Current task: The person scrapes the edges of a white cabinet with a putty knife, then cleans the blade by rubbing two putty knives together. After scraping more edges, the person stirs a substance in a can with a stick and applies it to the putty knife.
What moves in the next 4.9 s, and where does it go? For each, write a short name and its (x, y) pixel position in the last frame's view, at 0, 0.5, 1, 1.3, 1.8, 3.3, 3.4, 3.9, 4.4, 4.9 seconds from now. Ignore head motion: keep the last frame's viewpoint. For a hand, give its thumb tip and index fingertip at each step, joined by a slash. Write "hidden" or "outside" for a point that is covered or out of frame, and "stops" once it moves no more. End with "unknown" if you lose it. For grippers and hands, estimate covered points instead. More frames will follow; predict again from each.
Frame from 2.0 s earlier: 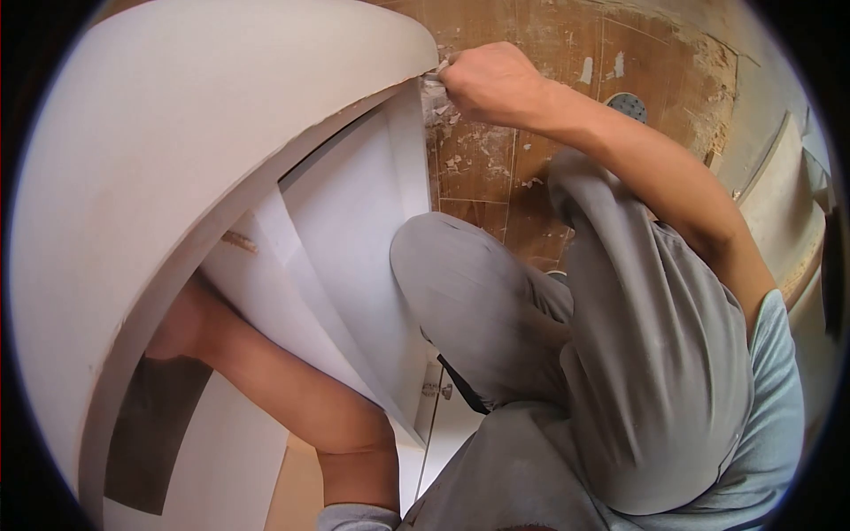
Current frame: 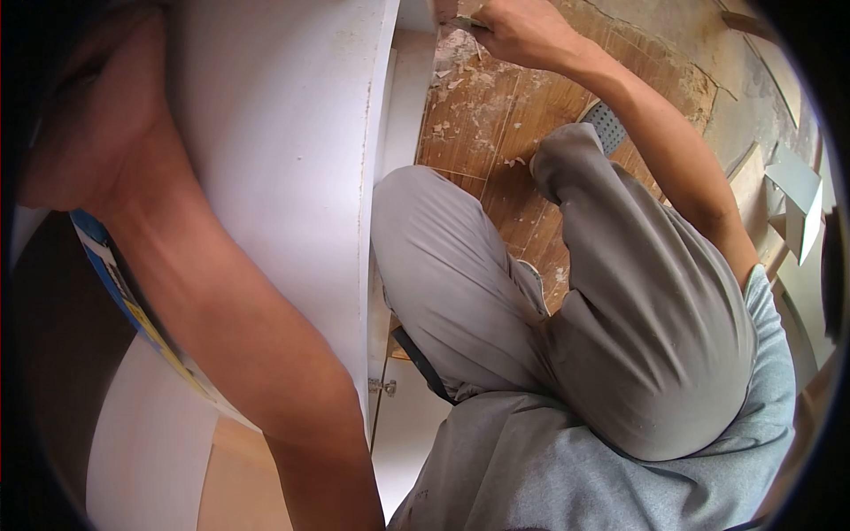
metal putty knife with pale grip: (466, 23) (466, 23) (464, 23) (464, 21) (463, 17) (466, 12) (468, 12) (468, 10) (466, 7) (467, 3)
right hand: (486, 29)/(499, 32) (488, 27)/(500, 30) (490, 28)/(500, 28) (492, 23)/(500, 25) (492, 21)/(503, 22) (495, 13)/(506, 13) (495, 12)/(506, 12) (495, 11)/(508, 13) (501, 12)/(505, 12) (504, 6)/(507, 7)

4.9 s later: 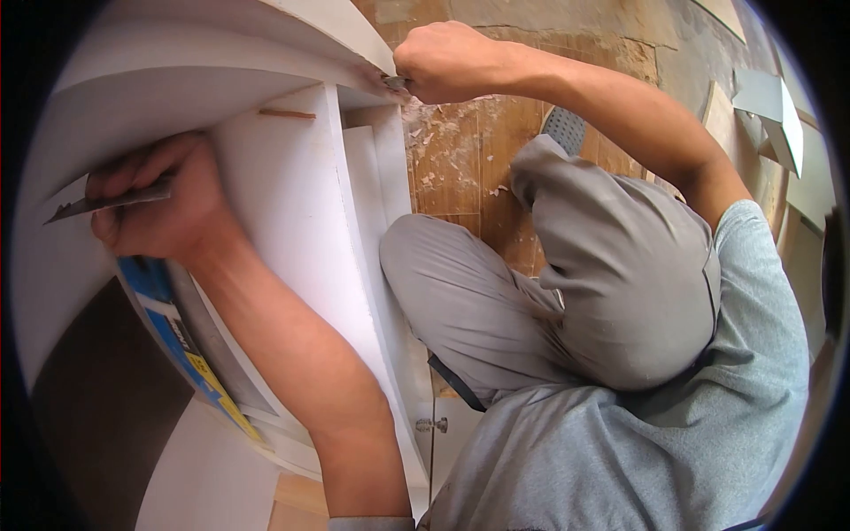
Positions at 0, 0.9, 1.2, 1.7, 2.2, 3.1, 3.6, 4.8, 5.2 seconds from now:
metal putty knife with pale grip: (396, 82) (390, 80) (390, 79) (386, 77) (382, 74) (520, 10) (493, 79) (447, 127) (446, 139)
dark metal putty knife with filler residue: (112, 200) (115, 196) (116, 197) (115, 196) (116, 195) (119, 201) hidden (117, 235) (119, 237)
left hand: (89, 192)/(98, 200) (95, 190)/(98, 203) (98, 189)/(101, 202) (97, 193)/(99, 203) (98, 190)/(103, 202) (99, 190)/(99, 193) (97, 211)/(118, 143) (93, 207)/(105, 178) (102, 175)/(118, 151)
right hand: (421, 74)/(425, 73) (415, 73)/(420, 65) (417, 69)/(420, 67) (416, 69)/(424, 66) (412, 68)/(423, 64) (534, 22)/(539, 26) (513, 84)/(505, 78) (443, 107)/(433, 113) (449, 131)/(435, 132)

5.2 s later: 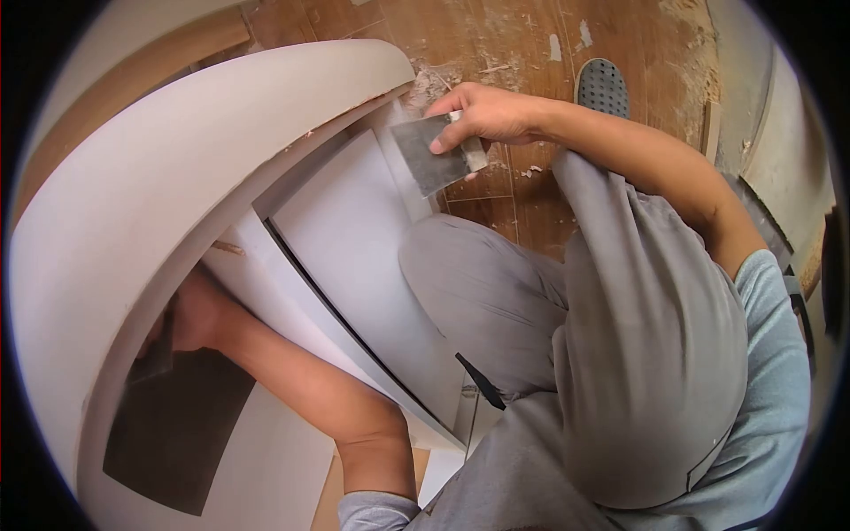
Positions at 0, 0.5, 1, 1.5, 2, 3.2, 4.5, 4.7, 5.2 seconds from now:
metal putty knife with pale grip: (437, 153) (468, 127) (487, 65) (442, 114) (413, 117) (399, 136) (384, 152) stops
dark metal putty knife with filler residue: (155, 352) (177, 360) (143, 334) (142, 333) (139, 340) (145, 355) stops
left hand: (123, 313)/(125, 295) (146, 331)/(138, 319) (121, 326)/(125, 336) (108, 320)/(118, 336) (115, 327)/(120, 334) (111, 321)/(120, 336) (113, 315)/(120, 330) (111, 318)/(119, 335) (111, 322)/(120, 332)
right hand: (437, 147)/(426, 143) (456, 108)/(462, 114) (497, 58)/(497, 56) (447, 109)/(435, 106) (420, 111)/(406, 111) (402, 129)/(387, 129) (387, 145)/(370, 148) (385, 148)/(368, 150) (384, 151)/(376, 149)

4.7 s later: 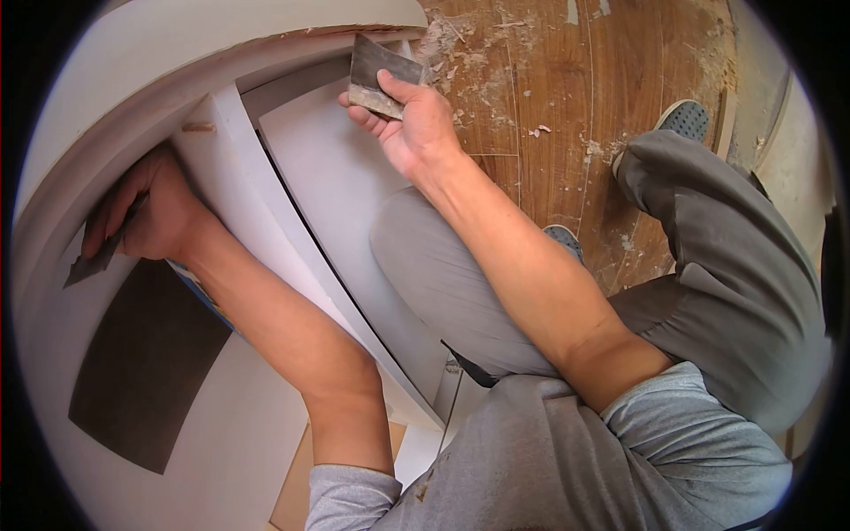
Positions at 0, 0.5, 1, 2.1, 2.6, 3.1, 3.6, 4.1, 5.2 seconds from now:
metal putty knife with pale grip: (382, 77) (381, 77) (375, 78) (361, 82) (355, 84) (441, 72) (487, 39) (469, 39) outside
left hand: (80, 211)/(81, 222) (79, 215)/(82, 219) (77, 218)/(81, 222) (76, 226)/(82, 227) (78, 227)/(83, 226) (81, 225)/(81, 231) (87, 209)/(90, 236) (89, 200)/(82, 228) (74, 220)/(84, 253)
right hand: (386, 67)/(369, 72) (385, 69)/(377, 71) (378, 67)/(375, 71) (367, 74)/(361, 71) (364, 72)/(356, 70) (447, 65)/(447, 56) (488, 38)/(490, 30) (474, 37)/(473, 31) (481, 0)/outside

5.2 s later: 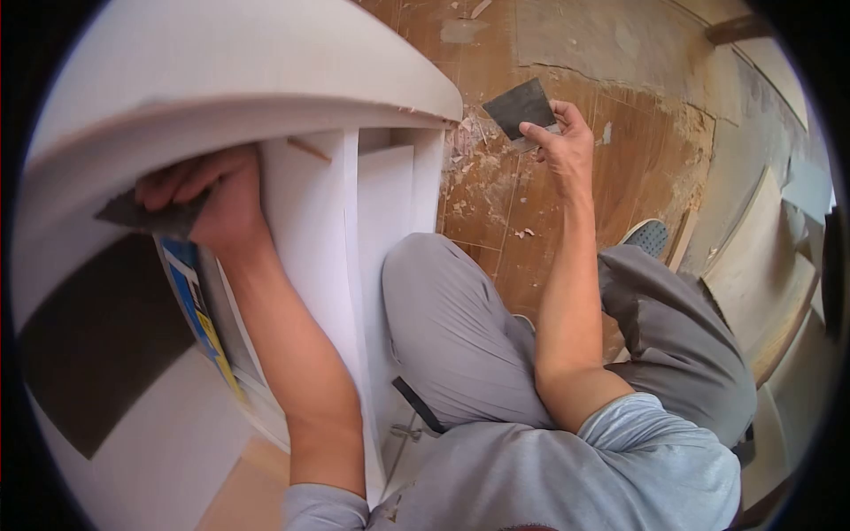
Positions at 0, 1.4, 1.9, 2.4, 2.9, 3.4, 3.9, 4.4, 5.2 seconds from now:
metal putty knife with pale grip: (521, 110) (457, 132) (452, 129) (444, 125) (435, 125) (654, 90) (551, 175) (539, 153) (525, 148)
dark metal putty knife with filler residue: (153, 214) (160, 200) (162, 197) (159, 193) (158, 194) (161, 189) (150, 207) (162, 205) (167, 217)
left hand: (132, 154)/(133, 198) (124, 188)/(135, 183) (124, 184)/(135, 181) (129, 147)/(134, 190) (127, 157)/(134, 193) (131, 169)/(139, 195) (139, 146)/(135, 187) (154, 137)/(148, 168) (154, 149)/(154, 154)
right hand: (525, 124)/(536, 105) (466, 121)/(464, 114) (459, 118)/(458, 107) (453, 115)/(452, 101) (446, 113)/(449, 95) (697, 95)/(698, 68) (557, 148)/(571, 135) (550, 136)/(558, 124) (526, 132)/(529, 130)

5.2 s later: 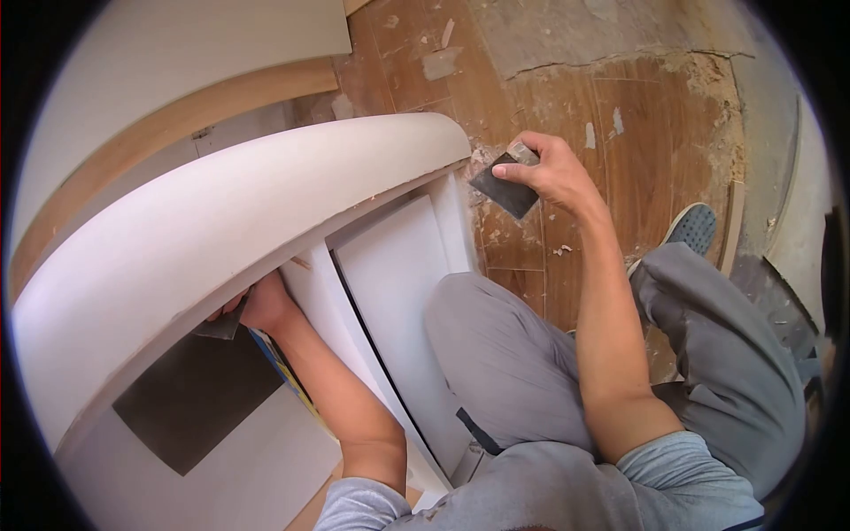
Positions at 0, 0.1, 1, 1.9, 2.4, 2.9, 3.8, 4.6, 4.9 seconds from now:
metal putty knife with pale grip: (507, 183) (512, 187) (510, 146) (483, 188) (412, 272) hidden hidden hidden hidden
dark metal putty knife with filler residue: (222, 321) (224, 322) (269, 351) (216, 314) (218, 295) (219, 289) stops
left hand: (201, 279)/(200, 288) (203, 283)/(202, 285) (249, 287)/(240, 257) (188, 296)/(195, 305) (211, 298)/(196, 292) (210, 293)/(197, 286) (210, 292)/(188, 282) (209, 291)/(192, 273) (210, 291)/(190, 281)
right hand: (499, 168)/(509, 160) (500, 166)/(509, 157) (506, 136)/(516, 123) (482, 171)/(470, 154) (424, 272)/(392, 232) (406, 275)/(350, 234) (420, 197)/(372, 195) (432, 204)/(381, 196) (431, 215)/(433, 205)

